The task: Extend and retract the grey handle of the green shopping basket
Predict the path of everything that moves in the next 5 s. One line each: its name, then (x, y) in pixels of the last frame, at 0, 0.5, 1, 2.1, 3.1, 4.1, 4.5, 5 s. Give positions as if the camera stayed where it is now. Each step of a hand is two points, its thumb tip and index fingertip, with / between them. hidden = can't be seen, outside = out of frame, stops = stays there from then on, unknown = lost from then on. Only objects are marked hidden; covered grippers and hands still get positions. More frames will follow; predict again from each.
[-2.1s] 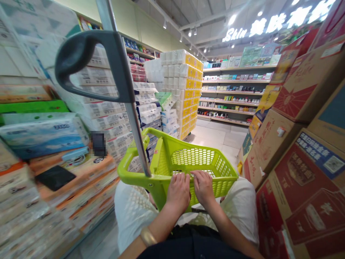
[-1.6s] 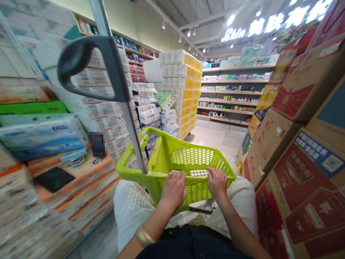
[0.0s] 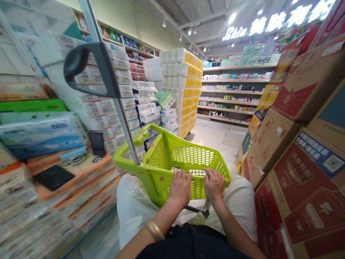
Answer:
right hand: (207, 174)/(203, 170) (205, 176)/(201, 172) (198, 176)/(193, 172) (195, 178)/(189, 173) (207, 175)/(202, 172) (213, 175)/(208, 171) (196, 179)/(190, 175) (194, 179)/(188, 174)

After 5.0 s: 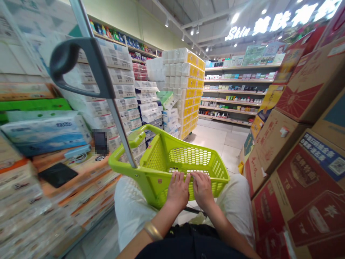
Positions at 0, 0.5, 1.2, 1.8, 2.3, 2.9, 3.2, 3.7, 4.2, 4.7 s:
right hand: (196, 179)/(190, 174) (209, 176)/(204, 172) (201, 178)/(195, 174) (201, 178)/(195, 174) (217, 176)/(214, 171) (210, 176)/(206, 172) (197, 179)/(191, 174) (199, 178)/(194, 174) (210, 176)/(205, 172) (208, 176)/(203, 172)

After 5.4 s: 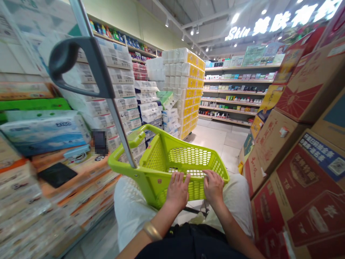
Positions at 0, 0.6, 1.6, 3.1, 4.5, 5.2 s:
right hand: (207, 177)/(202, 172) (205, 177)/(201, 173) (207, 177)/(201, 173) (207, 176)/(202, 172) (196, 179)/(192, 175) (202, 177)/(198, 173)

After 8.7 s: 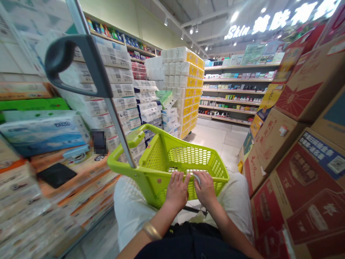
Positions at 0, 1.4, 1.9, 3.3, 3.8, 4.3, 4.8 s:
right hand: (196, 179)/(192, 174) (196, 178)/(190, 174) (195, 178)/(189, 174) (203, 176)/(199, 171) (205, 175)/(201, 171) (205, 174)/(202, 170) (207, 175)/(204, 170)

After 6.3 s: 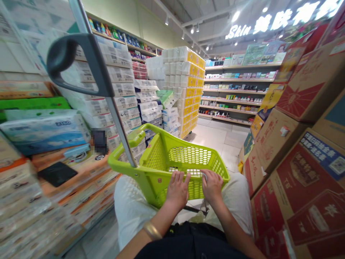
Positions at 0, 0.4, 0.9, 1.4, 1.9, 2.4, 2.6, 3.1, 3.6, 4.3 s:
right hand: (205, 176)/(200, 171) (196, 178)/(191, 174) (196, 178)/(191, 174) (196, 179)/(191, 173) (197, 178)/(193, 173) (199, 177)/(194, 173) (198, 178)/(192, 173) (196, 179)/(191, 174) (197, 178)/(191, 173) (202, 176)/(197, 172)

